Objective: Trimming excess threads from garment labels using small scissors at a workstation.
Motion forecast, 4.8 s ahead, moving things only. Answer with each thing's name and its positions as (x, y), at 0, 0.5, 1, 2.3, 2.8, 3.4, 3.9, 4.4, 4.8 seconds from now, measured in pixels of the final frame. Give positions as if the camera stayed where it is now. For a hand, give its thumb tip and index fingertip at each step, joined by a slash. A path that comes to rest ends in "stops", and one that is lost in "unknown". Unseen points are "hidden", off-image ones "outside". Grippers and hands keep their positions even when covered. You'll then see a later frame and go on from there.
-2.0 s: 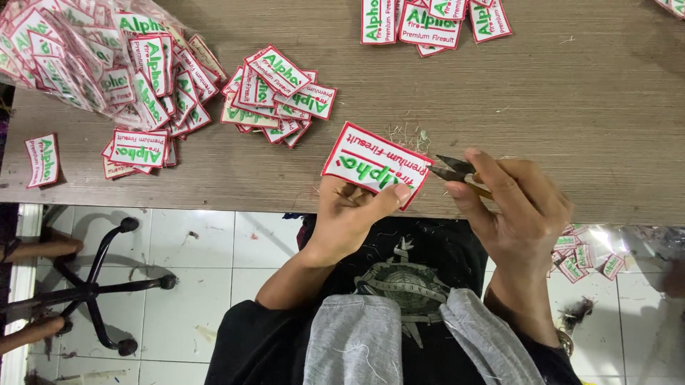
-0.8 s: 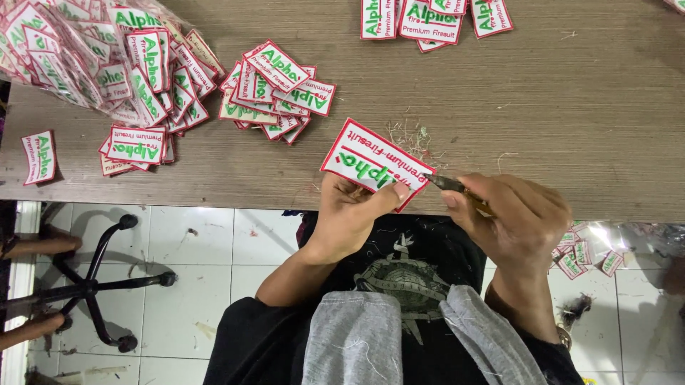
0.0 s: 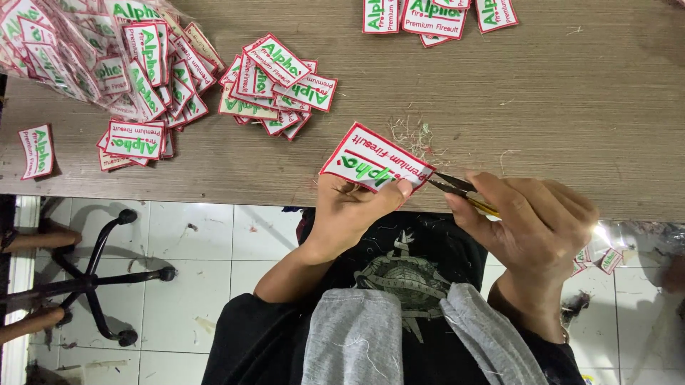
red-bordered Alpha label: (376, 164) (377, 164) (386, 159) (368, 145) (371, 155) (374, 151) (379, 148) (381, 156) (388, 148)
yellow-handled thread snips: (467, 194) (467, 199) (465, 216) (462, 184) (464, 187) (468, 186) (477, 185) (474, 187) (523, 186)
left hand: (407, 180)/(396, 194) (413, 183)/(410, 189) (415, 186)/(409, 184) (397, 170)/(388, 185) (400, 174)/(399, 180) (405, 171)/(386, 200) (416, 174)/(414, 177) (409, 179)/(377, 209) (420, 172)/(406, 195)
right hand: (448, 190)/(473, 181) (441, 200)/(469, 184) (427, 201)/(443, 180) (433, 196)/(472, 178) (432, 187)/(477, 182) (437, 181)/(479, 185) (445, 182)/(489, 182) (442, 185)/(487, 185) (455, 201)/(489, 167)

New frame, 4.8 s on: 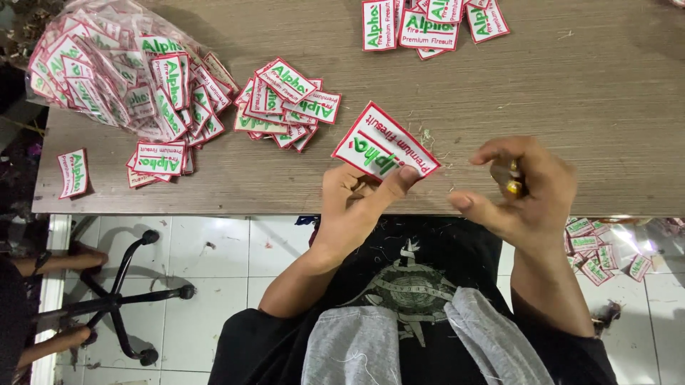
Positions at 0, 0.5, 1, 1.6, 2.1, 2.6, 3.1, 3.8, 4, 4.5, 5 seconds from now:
red-bordered Alpha label: (384, 149) (382, 146) (344, 137) (345, 156) (357, 158) (368, 149) (377, 146) (384, 137) (382, 130) (367, 139) (374, 140)
yellow-handled thread snips: (514, 178) (434, 191) (461, 189) (451, 171) (454, 171) (441, 185) (449, 193) (485, 174) (487, 186) (448, 162) (480, 153)
left hand: (414, 169)/(403, 191) (414, 174)/(404, 178) (382, 154)/(376, 163) (384, 168)/(389, 165) (394, 169)/(398, 158) (395, 166)/(397, 175) (406, 167)/(410, 169) (419, 160)/(410, 165) (411, 150)/(407, 161) (397, 154)/(387, 171) (385, 153)/(404, 154)
right hand: (451, 196)/(482, 162) (448, 153)/(432, 165) (439, 219)/(457, 169) (425, 171)/(452, 155) (431, 169)/(459, 158) (420, 192)/(432, 171) (469, 154)/(431, 156) (451, 156)/(449, 158) (457, 191)/(474, 162) (428, 164)/(456, 158) (451, 184)/(459, 141)

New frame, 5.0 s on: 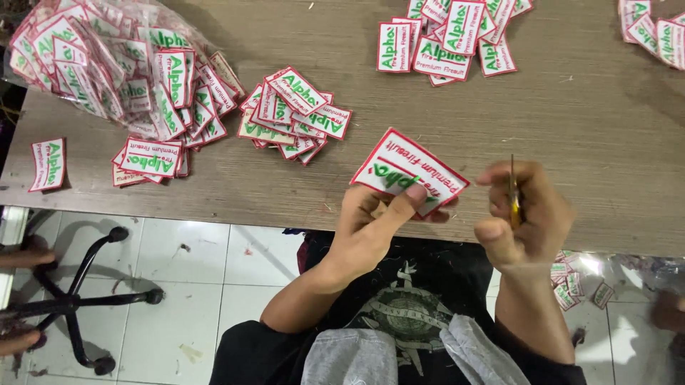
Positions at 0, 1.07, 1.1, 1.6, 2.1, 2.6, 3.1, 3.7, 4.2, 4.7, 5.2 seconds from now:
red-bordered Alpha label: (409, 173) (460, 141) (460, 141) (443, 159) (430, 145) (438, 160) (440, 164) (443, 166) (448, 182) (440, 182) (440, 185)
yellow-handled thread snips: (514, 197) (517, 184) (514, 184) (500, 177) (471, 187) (471, 195) (469, 204) (473, 208) (486, 203) (515, 212) (490, 197)
left hand: (421, 189)/(437, 191) (365, 145)/(375, 143) (353, 140)/(366, 138) (440, 190)/(438, 182) (428, 182)/(424, 175) (422, 190)/(421, 194) (426, 195)/(412, 212) (429, 197)/(419, 212) (438, 208)/(432, 206) (440, 193)/(418, 214) (440, 196)/(403, 223)
right hand: (488, 228)/(486, 180) (483, 167)/(489, 166) (483, 168)/(489, 167) (475, 176)/(456, 173) (453, 185)/(481, 170) (453, 191)/(475, 179) (451, 210)/(475, 195) (455, 211)/(478, 204) (452, 201)/(459, 200) (516, 221)/(511, 195) (466, 199)/(498, 187)

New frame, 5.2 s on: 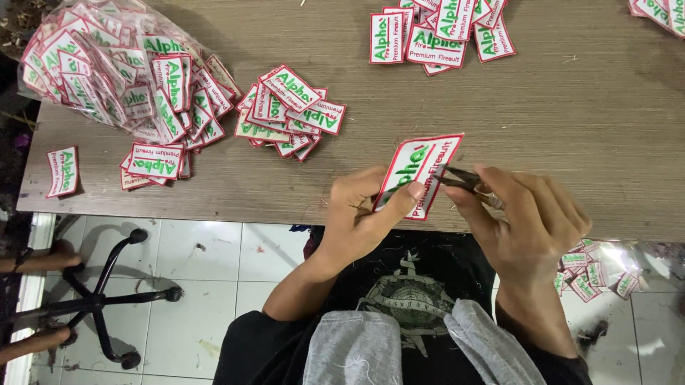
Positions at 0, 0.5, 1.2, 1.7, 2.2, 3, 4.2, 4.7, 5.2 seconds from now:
yellow-handled thread snips: (473, 185) (471, 191) (465, 196) (474, 197) (470, 196) (462, 194) (457, 201) (469, 189) (461, 202)
left hand: (418, 186)/(385, 214) (421, 194)/(396, 218) (418, 197)/(422, 194) (414, 194)/(412, 206) (412, 185)/(394, 209) (415, 186)/(399, 205) (413, 182)/(405, 148) (414, 187)/(400, 152) (422, 201)/(414, 165)
right hand: (449, 188)/(482, 175) (449, 198)/(481, 176) (444, 206)/(469, 185) (454, 205)/(477, 193) (449, 199)/(481, 188) (442, 197)/(474, 189) (432, 213)/(457, 194) (447, 194)/(480, 186) (434, 211)/(465, 193)

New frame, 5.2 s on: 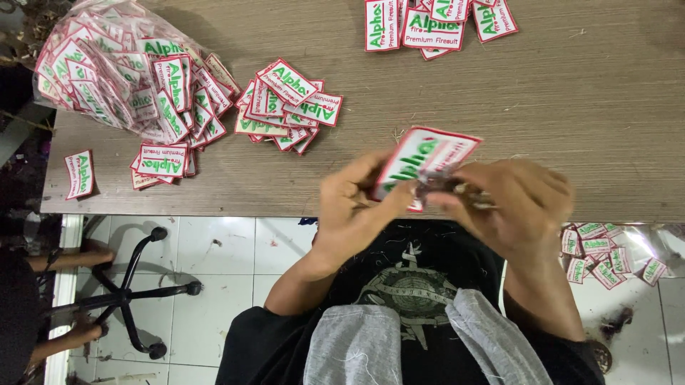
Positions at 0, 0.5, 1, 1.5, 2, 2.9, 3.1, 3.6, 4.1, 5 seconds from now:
red-bordered Alpha label: (423, 166) (413, 151) (415, 154) (425, 153) (442, 133) (406, 153) (393, 165) (408, 141) (405, 137) (392, 135)
yellow-handled thread snips: (455, 188) (455, 176) (458, 180) (469, 182) (497, 166) (470, 168) (455, 178) (476, 158) (474, 162) (466, 177)
left hand: (414, 188)/(406, 152) (410, 176)/(402, 139) (412, 179)/(403, 145) (395, 157)/(418, 166) (402, 188)/(404, 198) (386, 174)/(412, 144) (386, 159)/(387, 181) (362, 150)/(401, 133) (409, 171)/(411, 157) (399, 164)/(405, 148)
right hand: (427, 198)/(459, 178) (431, 188)/(461, 170) (436, 189)/(469, 186) (438, 172)/(444, 185) (466, 145)/(464, 165) (432, 160)/(433, 169) (418, 168)/(419, 186) (443, 150)/(437, 162) (441, 153)/(446, 150) (451, 188)/(471, 166)

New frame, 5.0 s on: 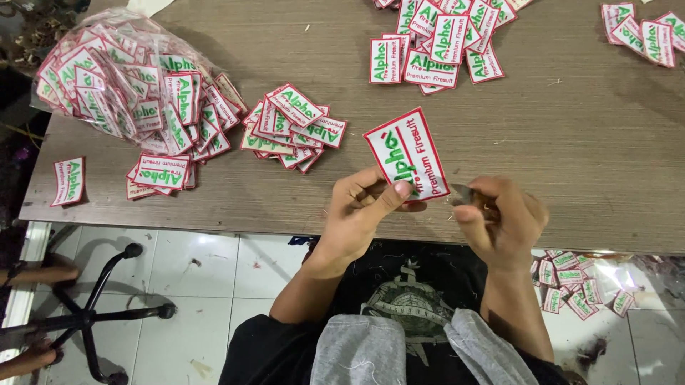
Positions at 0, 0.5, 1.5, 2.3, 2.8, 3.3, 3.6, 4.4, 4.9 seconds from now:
red-bordered Alpha label: (407, 157) (405, 157) (412, 206) (422, 156) (430, 74) stops
yellow-handled thread snips: (471, 199) (464, 198) (504, 187) (459, 159) (479, 109) (440, 116) (428, 122) (426, 136) (429, 140)
red-bordered Alpha label: (294, 106) (294, 106) (294, 106) (294, 106) (294, 106) (303, 93) (395, 103) (396, 128) (395, 133)
left hand: (416, 183)/(418, 169) (409, 184)/(417, 175) (390, 189)/(401, 191) (405, 196)/(389, 140) (351, 170)/(347, 158) (303, 88)/(289, 70) (382, 88)/(383, 76) (336, 68)/(343, 73) (376, 100)/(375, 96)
right hand: (458, 208)/(474, 190) (446, 200)/(468, 196) (490, 185)/(485, 183) (437, 159)/(445, 160) (461, 99)/(440, 117) (413, 112)/(417, 120) (400, 124)/(409, 125) (405, 134)/(414, 152) (402, 136)/(412, 152)

